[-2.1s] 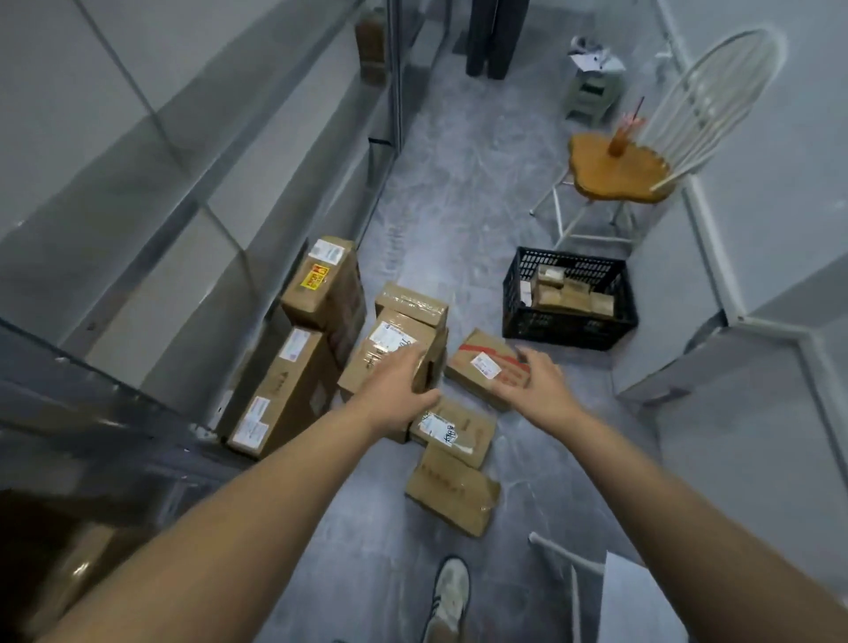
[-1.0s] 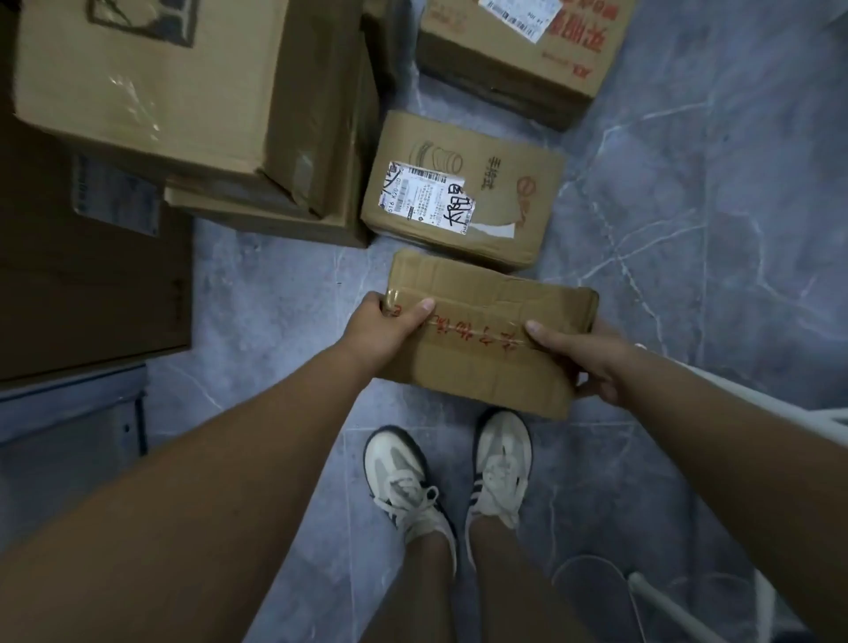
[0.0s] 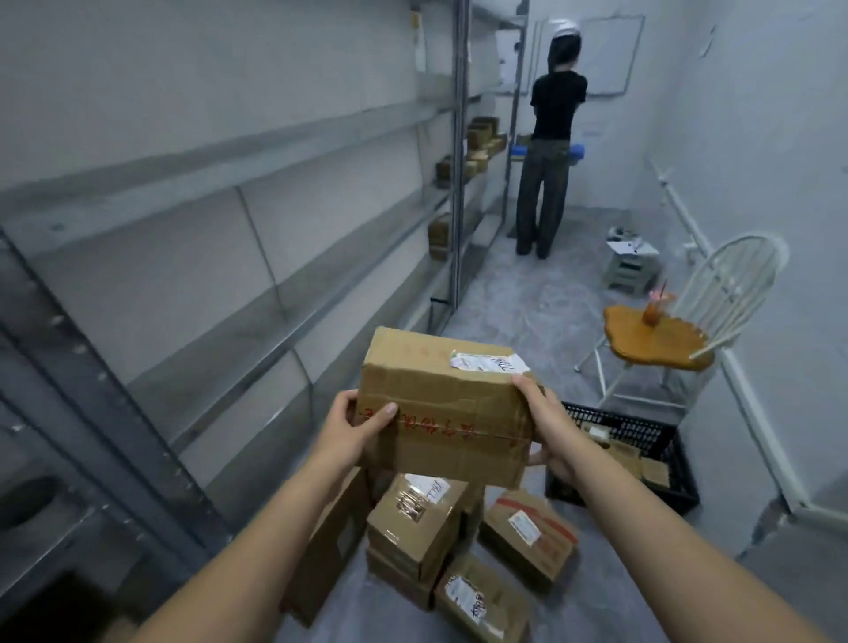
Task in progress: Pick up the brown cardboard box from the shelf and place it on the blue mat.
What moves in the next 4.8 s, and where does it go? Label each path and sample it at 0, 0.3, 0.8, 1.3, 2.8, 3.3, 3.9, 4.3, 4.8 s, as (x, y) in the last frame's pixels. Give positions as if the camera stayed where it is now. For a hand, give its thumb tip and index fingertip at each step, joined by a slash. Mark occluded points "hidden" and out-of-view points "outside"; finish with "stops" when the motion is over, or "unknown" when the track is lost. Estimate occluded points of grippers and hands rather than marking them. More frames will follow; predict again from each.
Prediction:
brown box with red-lettered tape and 7786 label: (445, 408) (363, 418) outside hidden hidden hidden hidden hidden hidden
left hand: (397, 404)/(375, 394) (256, 428)/(284, 439) outside unknown
right hand: (515, 372)/(521, 385) (431, 386)/(436, 388) outside/(124, 592) unknown

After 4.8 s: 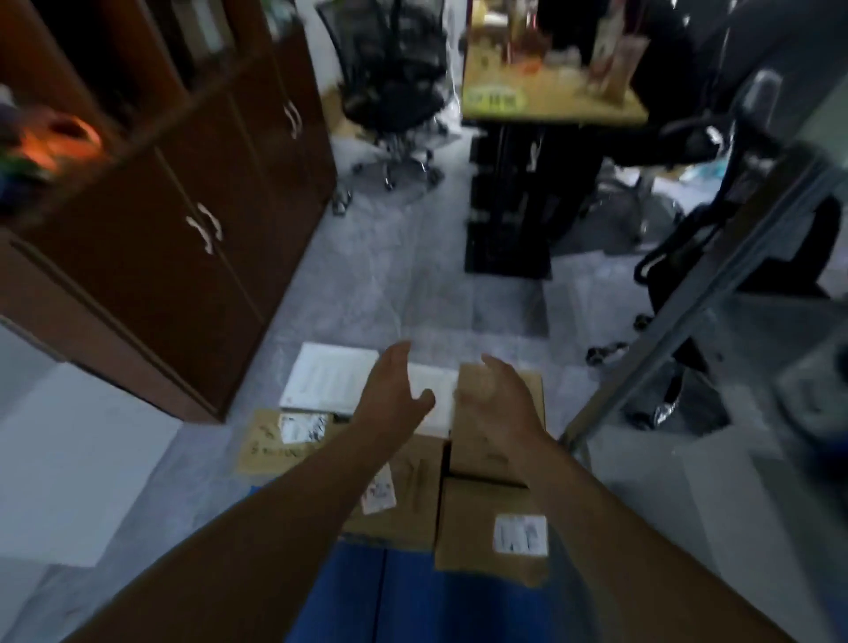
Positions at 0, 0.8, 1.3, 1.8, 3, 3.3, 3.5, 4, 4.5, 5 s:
left hand: (431, 393)/(407, 343) outside unknown
right hand: (456, 396)/(481, 361) outside unknown

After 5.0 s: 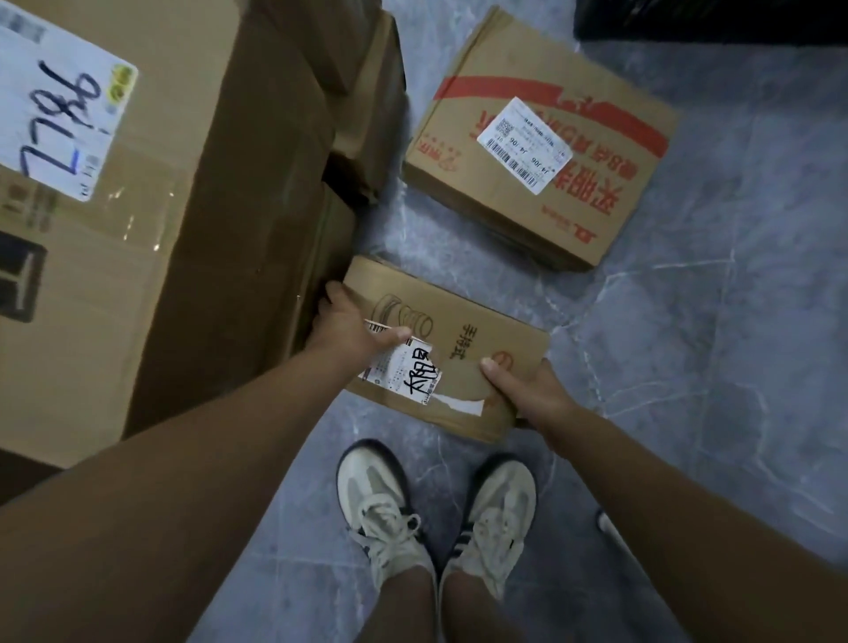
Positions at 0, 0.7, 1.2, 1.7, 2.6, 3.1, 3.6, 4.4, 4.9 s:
flat brown box with torn label and red round logo: (437, 351) hidden hidden hidden hidden hidden hidden outside outside

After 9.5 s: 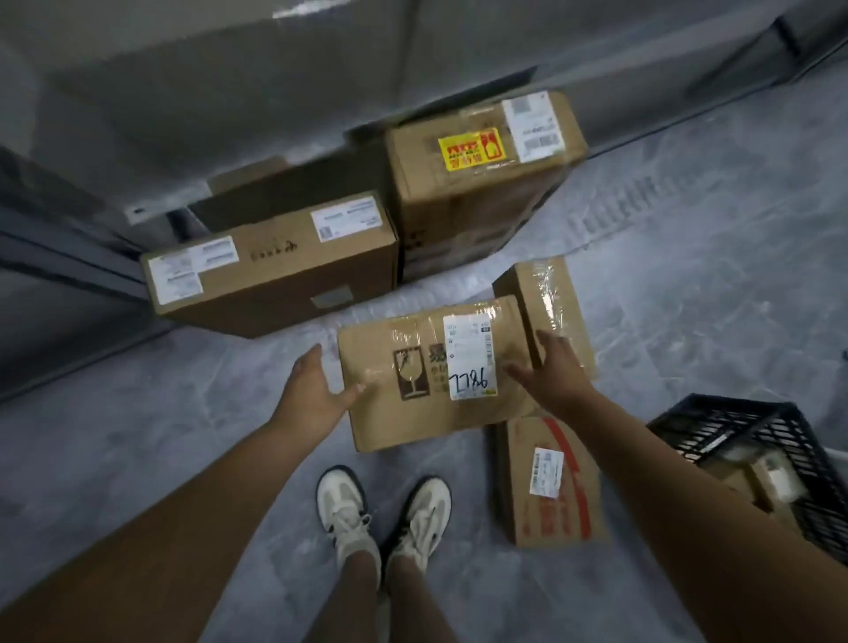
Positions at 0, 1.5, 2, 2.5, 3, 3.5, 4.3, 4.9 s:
brown box with fragile glass symbol and 7786 label: (436, 373) hidden hidden hidden hidden hidden outside outside

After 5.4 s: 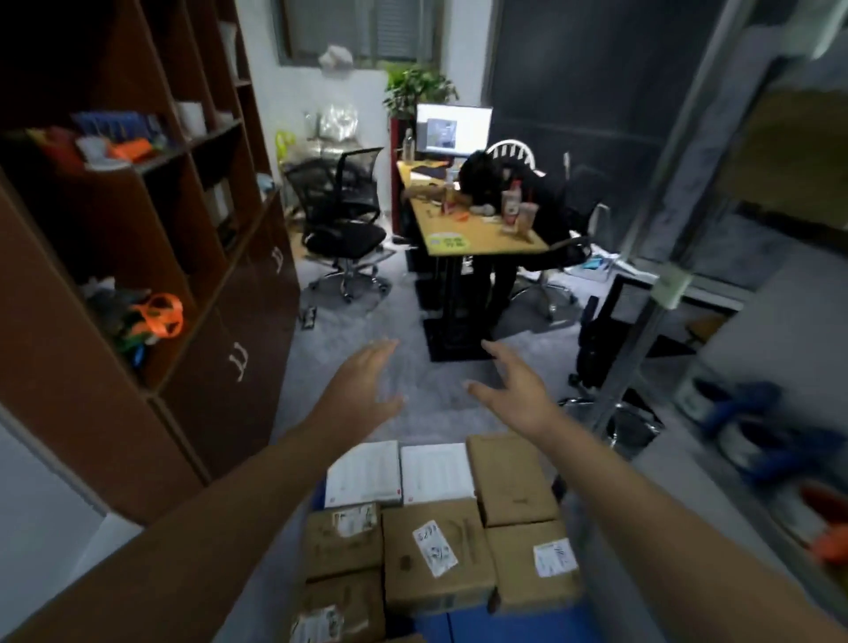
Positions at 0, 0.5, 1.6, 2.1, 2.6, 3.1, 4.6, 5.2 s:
left hand: (402, 397)/(388, 342) (518, 433)/(541, 351) unknown
right hand: (464, 382)/(485, 342) (677, 516)/(757, 471) unknown

